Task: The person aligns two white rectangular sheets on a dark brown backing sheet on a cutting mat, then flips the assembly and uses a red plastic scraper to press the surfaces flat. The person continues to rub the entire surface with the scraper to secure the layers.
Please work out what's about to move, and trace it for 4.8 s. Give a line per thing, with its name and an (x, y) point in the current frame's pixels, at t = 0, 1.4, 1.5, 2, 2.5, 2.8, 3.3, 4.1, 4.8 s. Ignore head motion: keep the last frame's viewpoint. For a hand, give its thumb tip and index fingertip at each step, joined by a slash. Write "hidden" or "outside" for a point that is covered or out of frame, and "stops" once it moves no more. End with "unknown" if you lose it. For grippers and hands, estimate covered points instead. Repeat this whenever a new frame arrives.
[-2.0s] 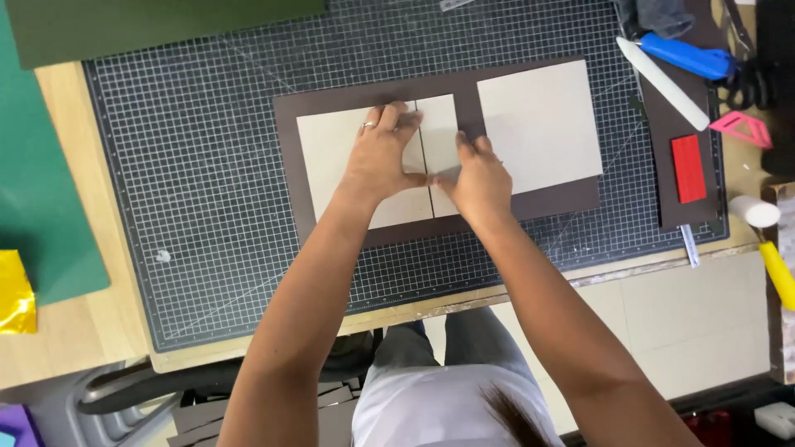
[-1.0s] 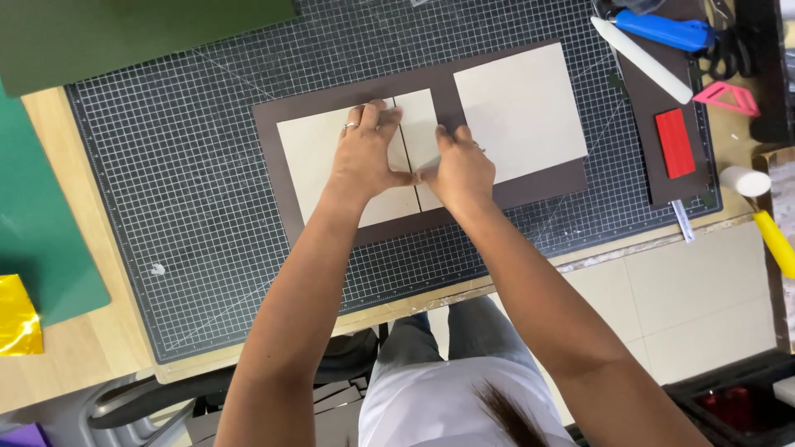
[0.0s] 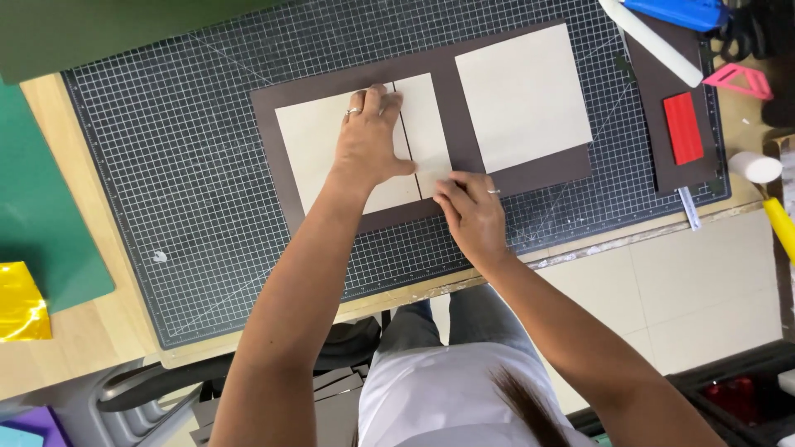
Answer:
white square board: (523, 97) (523, 97) (523, 97) (523, 97) (523, 97) (523, 97) (561, 102) (555, 92) (503, 121)
left hand: (411, 170)/(398, 102) (411, 169)/(396, 102) (413, 168)/(398, 101) (427, 158)/(418, 93) (426, 158)/(435, 86) (479, 150)/(474, 95) (511, 143)/(479, 111) (475, 154)/(479, 105) (442, 140)/(439, 118)
right hand: (435, 192)/(439, 179) (440, 203)/(433, 187) (439, 208)/(433, 190) (437, 211)/(434, 190) (438, 212)/(435, 188) (585, 118)/(595, 96) (636, 104)/(625, 95) (637, 78)/(655, 66) (555, 116)/(565, 86)

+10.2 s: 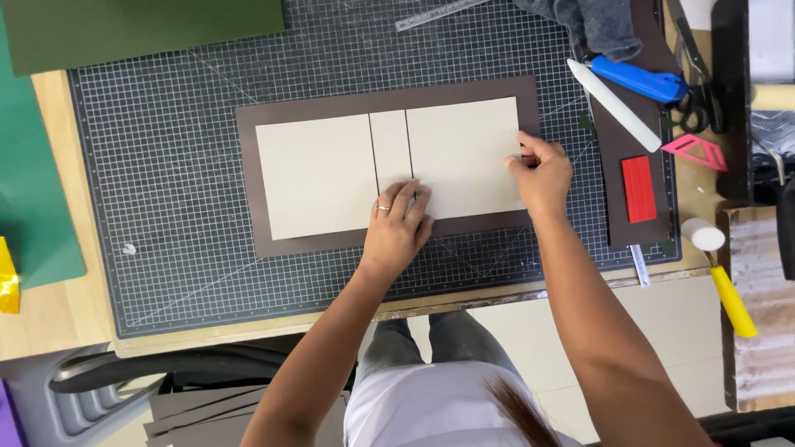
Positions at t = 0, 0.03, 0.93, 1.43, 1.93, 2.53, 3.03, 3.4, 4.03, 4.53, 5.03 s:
right hand: (511, 163)/(520, 137) (511, 163)/(520, 137) (509, 163)/(518, 138) (510, 163)/(519, 137) (507, 195)/(530, 159) (496, 214)/(522, 191) stops

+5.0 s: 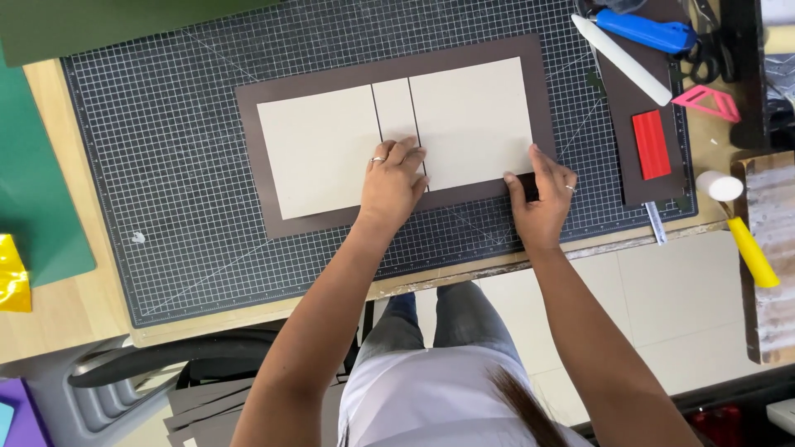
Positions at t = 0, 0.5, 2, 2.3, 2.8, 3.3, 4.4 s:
left hand: (423, 181)/(421, 155) (428, 147)/(418, 88) (432, 147)/(411, 96) (432, 148)/(411, 96) (435, 174)/(423, 119) (432, 174)/(424, 121) (513, 200)/(536, 167)
right hand: (508, 174)/(531, 149) (508, 172)/(531, 146) (512, 99)/(523, 71) (514, 99)/(522, 71) (514, 98)/(525, 69) (525, 164)/(533, 126) (526, 135)/(510, 80)

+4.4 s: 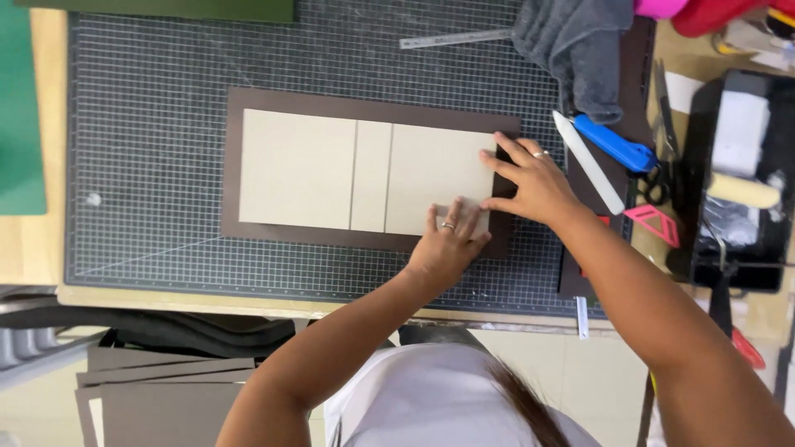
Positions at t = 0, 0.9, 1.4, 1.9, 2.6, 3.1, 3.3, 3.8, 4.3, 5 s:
white square board: (297, 169) (297, 169) (302, 168) (283, 185) hidden hidden hidden hidden hidden hidden
dark brown backing sheet: (370, 174) (370, 174) (379, 175) (372, 187) (348, 171) stops
red plastic scraper: (596, 241) (596, 241) (596, 241) (596, 241) (596, 241) (605, 231) (478, 200) (339, 159) (304, 156) (254, 128)
left hand: (458, 262)/(487, 237) (287, 137)/(286, 82) (272, 125)/(271, 75) (241, 138)/(235, 100) (234, 272)/(218, 250) (298, 266)/(288, 267) (318, 276)/(316, 249) (303, 279)/(297, 245) (288, 279)/(277, 245) (276, 286)/(264, 254)
right hand: (485, 208)/(482, 155) (483, 177)/(486, 97) (487, 156)/(497, 113) (495, 124)/(504, 119) (488, 260)/(511, 233) (587, 237)/(616, 232) (476, 211)/(494, 190) (341, 169)/(342, 149) (310, 164)/(307, 146) (260, 139)/(258, 113)

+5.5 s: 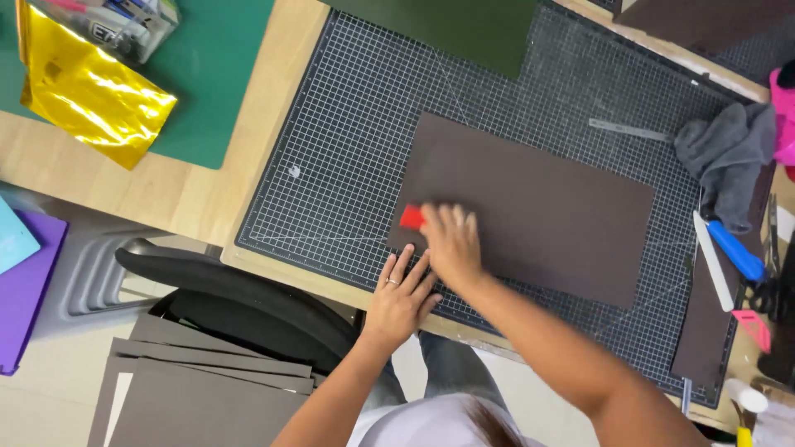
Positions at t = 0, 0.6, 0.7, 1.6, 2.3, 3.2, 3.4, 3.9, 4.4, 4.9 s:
dark brown backing sheet: (523, 212) (539, 195) (537, 193) (526, 224) stops
red plastic scraper: (419, 219) (489, 148) (530, 122) (461, 106) (434, 181) (527, 164) (504, 242) (514, 234) (549, 252) (564, 208)
left hand: (442, 296)/(440, 269) (442, 258)/(438, 237) (458, 240)/(457, 217) (450, 288)/(445, 253) (444, 281)/(439, 256) (482, 302)/(483, 273) (482, 301)/(484, 274) (483, 300)/(486, 274) (494, 303)/(493, 277) (521, 321)/(528, 295)
right hand: (422, 228)/(425, 207) (487, 158)/(502, 134) (522, 128)/(547, 108) (464, 119)/(465, 87) (437, 191)/(432, 164) (527, 176)/(534, 152) (510, 252)/(504, 231) (518, 241)/(515, 223) (548, 263)/(550, 238) (563, 218)/(568, 196)

